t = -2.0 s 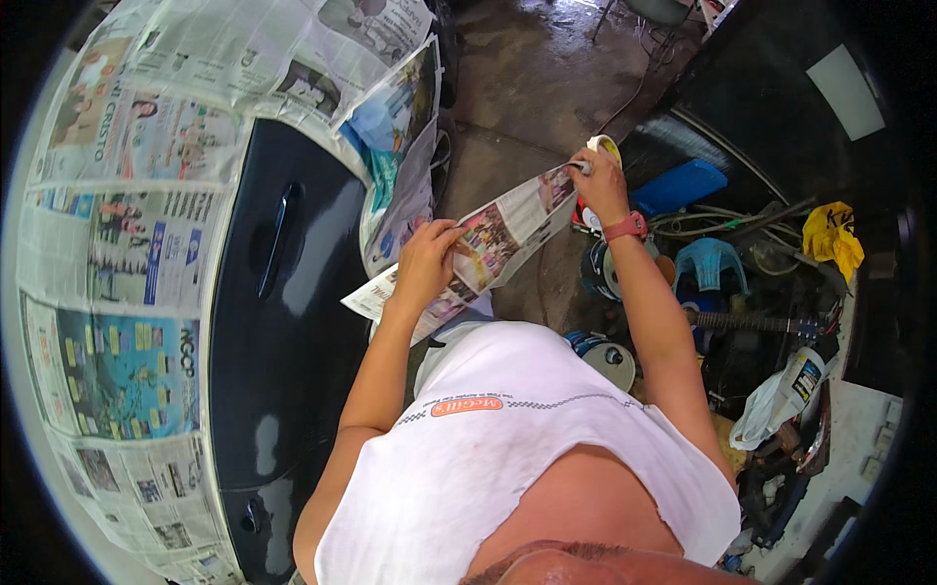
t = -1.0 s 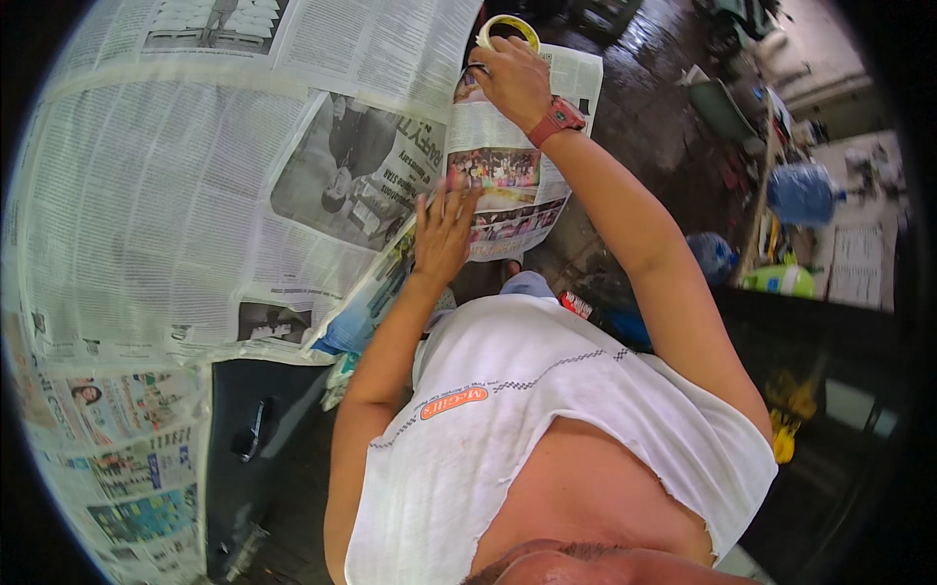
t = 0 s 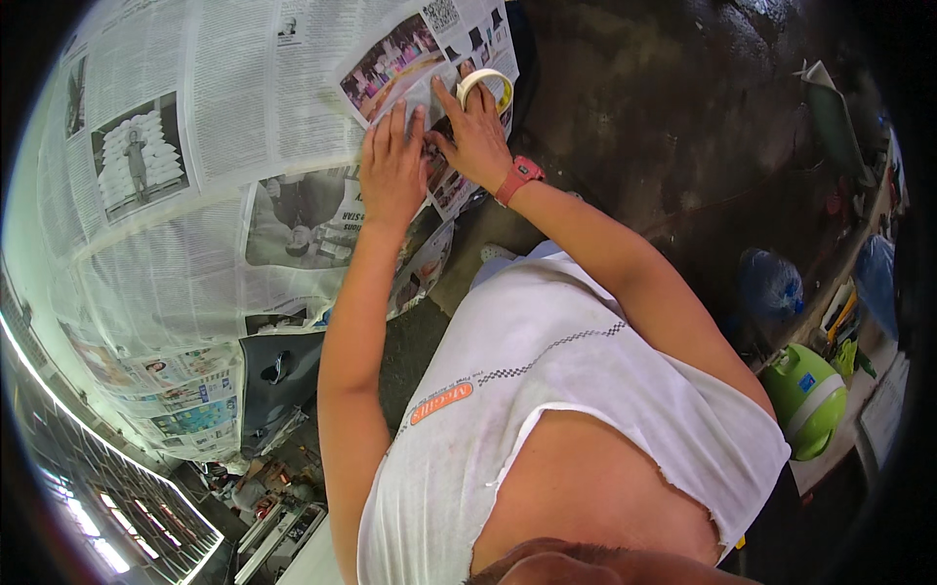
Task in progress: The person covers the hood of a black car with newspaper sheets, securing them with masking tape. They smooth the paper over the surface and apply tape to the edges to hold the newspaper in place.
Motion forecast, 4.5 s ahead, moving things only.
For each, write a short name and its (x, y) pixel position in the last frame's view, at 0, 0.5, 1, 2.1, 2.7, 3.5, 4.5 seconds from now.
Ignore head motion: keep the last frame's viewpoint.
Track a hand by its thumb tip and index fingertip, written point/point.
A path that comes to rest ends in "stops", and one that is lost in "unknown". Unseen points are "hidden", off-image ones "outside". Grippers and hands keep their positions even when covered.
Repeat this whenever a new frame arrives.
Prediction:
newspaper sheet with colorful group photos: (432, 91) (432, 96) (442, 107) (438, 96) (426, 90) stops
roll of masking tape: (485, 92) (441, 137) (433, 181) hidden (482, 248) (441, 284) (479, 186)
left hand: (423, 158)/(423, 109) (402, 126)/(416, 96) (405, 108)/(399, 99) (424, 212)/(441, 186) (423, 221)/(435, 184) (411, 247)/(405, 248) (409, 231)/(407, 213)
right hand: (435, 134)/(439, 79) (436, 158)/(458, 105) (431, 168)/(429, 140) (436, 185)/(436, 188) (486, 235)/(483, 236) (429, 275)/(427, 266) (431, 200)/(441, 195)

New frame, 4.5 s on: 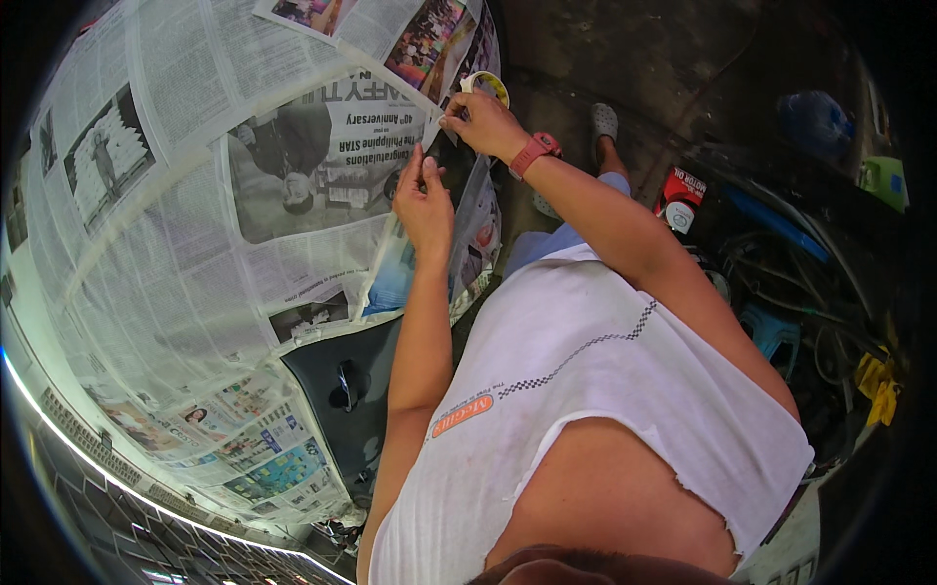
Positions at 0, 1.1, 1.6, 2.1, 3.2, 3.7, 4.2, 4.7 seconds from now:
newspaper sheet with colorful group photos: (392, 23) (392, 23) (392, 23) (390, 12) outside stops
roll of masking tape: (485, 91) (453, 107) outside outside outside (508, 58) (513, 59) (525, 27)
left hand: (429, 159)/(420, 147) (446, 110)/(431, 99) (346, 20)/(349, 24) outside (361, 17)/(305, 1) (444, 46)/(444, 61) (480, 62)/(475, 62) (541, 286)/(527, 289)
right hand: (442, 125)/(451, 120) (460, 118)/(433, 85) (462, 15)/outside outside outside (491, 54)/(483, 65) (503, 75)/(503, 73) (514, 49)/(522, 50)

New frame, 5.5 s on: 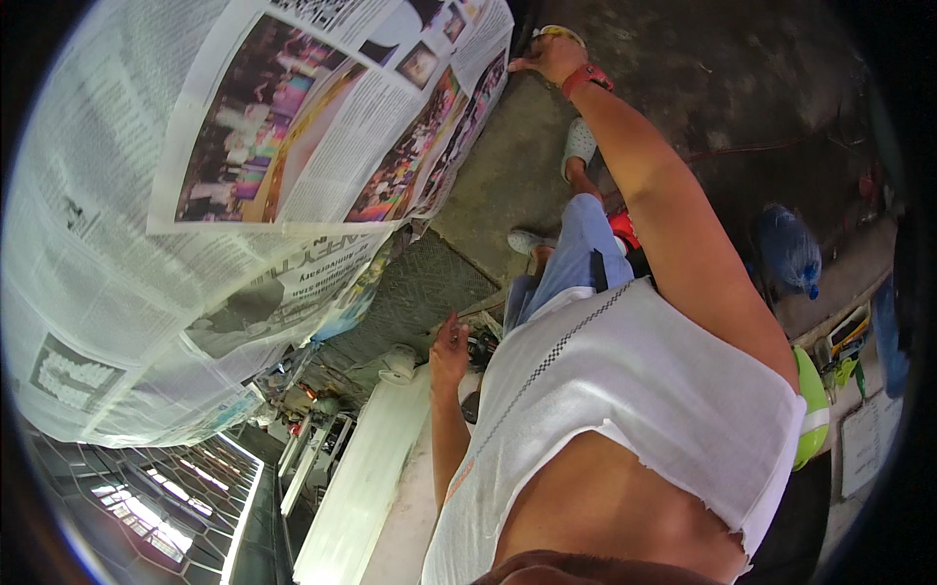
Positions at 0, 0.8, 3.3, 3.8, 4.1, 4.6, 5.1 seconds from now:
roll of masking tape: (558, 39) (566, 142) hidden hidden hidden (325, 389) (302, 415)
newspaper sheet with 'Stay informed' ad: hidden hidden hidden (228, 387) (218, 370) (256, 414) (303, 425)
left hand: (464, 326)/(452, 312) (459, 322)/(452, 310) (271, 472)/(266, 470) (237, 382)/(233, 380) (224, 371)/(220, 370) (272, 417)/(271, 418) (309, 420)/(308, 419)
right hand: (508, 65)/(537, 57) (553, 155)/(558, 128) (317, 337)/(320, 332) (327, 354)/(331, 350) (356, 376)/(360, 373) (323, 390)/(323, 385) (303, 420)/(306, 415)

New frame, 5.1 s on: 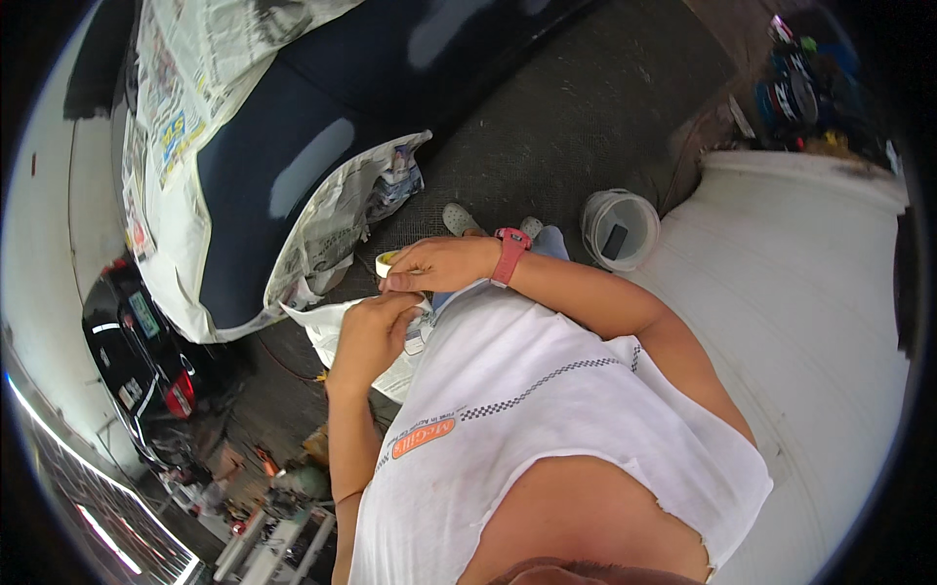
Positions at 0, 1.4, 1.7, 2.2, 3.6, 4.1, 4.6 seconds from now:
roll of masking tape: (392, 265) (483, 188) (496, 201) (524, 185) (478, 154) (457, 151) (471, 159)
newspaper sheet with 'Stay informed' ad: (373, 344) (558, 179) (564, 169) (475, 212) (328, 253) (305, 266) (425, 244)
left hand: (413, 315)/(414, 306) (464, 189)/(462, 160) (478, 190)/(467, 185) (452, 183)/(446, 158) (184, 280)/(205, 270) (122, 316)/(139, 293) (424, 209)/(415, 190)
right hand: (391, 293)/(398, 294) (486, 224)/(494, 143) (494, 232)/(491, 168) (496, 188)/(510, 187) (474, 153)/(457, 121) (444, 153)/(448, 162) (442, 203)/(436, 186)

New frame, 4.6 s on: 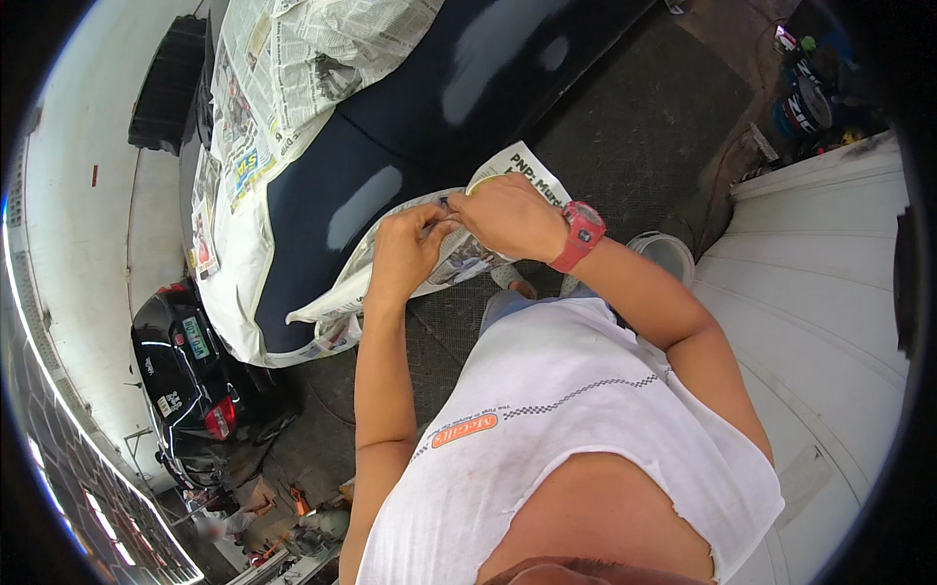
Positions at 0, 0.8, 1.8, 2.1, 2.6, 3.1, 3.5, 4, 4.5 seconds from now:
roll of masking tape: (485, 186) (511, 124) (582, 35) (593, 44) (572, 80) (592, 86) (597, 83) (600, 83) (594, 78)
newspaper sheet with 'Stay informed' ad: (447, 252) (449, 227) (565, 122) (591, 120) (565, 159) (556, 156) stops
left hand: (450, 229)/(443, 214) (429, 198)/(423, 194) (587, 111)/(575, 83) (596, 157)/(585, 151) (516, 189)/(512, 193) (498, 186)/(492, 190) (494, 178)/(490, 186) (495, 189)/(492, 194) (491, 190)/(489, 194)
right hand: (462, 221)/(459, 209) (493, 145)/(499, 143) (597, 66)/(592, 62) (596, 74)/(596, 71) (564, 105)/(565, 101) (575, 105)/(575, 102) (583, 99)/(581, 95) (580, 94)/(583, 92) (576, 90)/(579, 87)

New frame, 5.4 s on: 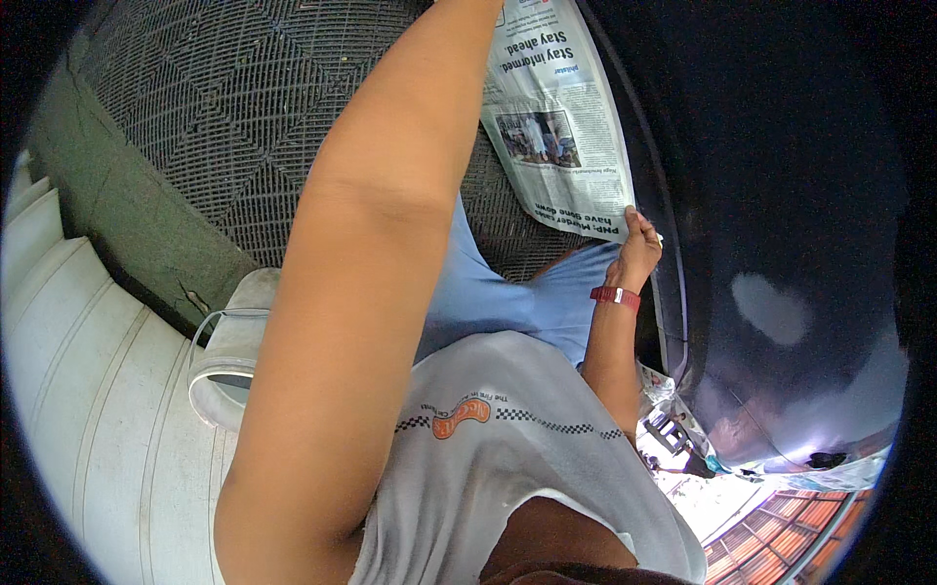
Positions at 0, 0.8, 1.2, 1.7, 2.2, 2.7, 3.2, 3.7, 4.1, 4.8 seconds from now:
roll of masking tape: (656, 240) (659, 257) (654, 259) (652, 257) (647, 260) (647, 253) (658, 248) (633, 242) (615, 238) (611, 281)
newspaper sheet with 'Stay informed' ad: (553, 110) (546, 118) (560, 137) (574, 166) (584, 195) (597, 205) (597, 212) (592, 214) (605, 204) (547, 121)
left hand: outside outside outside (544, 14)/outside (580, 130)/(578, 68) (587, 196)/(627, 166) (588, 193)/(629, 165) (590, 195)/(628, 165) (595, 217)/(635, 193) (526, 51)/(532, 12)
right hand: (631, 209)/(630, 215) (643, 203)/(643, 206) (640, 201)/(642, 202) (638, 197)/(641, 202) (638, 197)/(643, 204) (636, 216)/(640, 222) (641, 211)/(643, 210) (642, 209)/(645, 209) (644, 206)/(640, 200) (622, 255)/(626, 249)

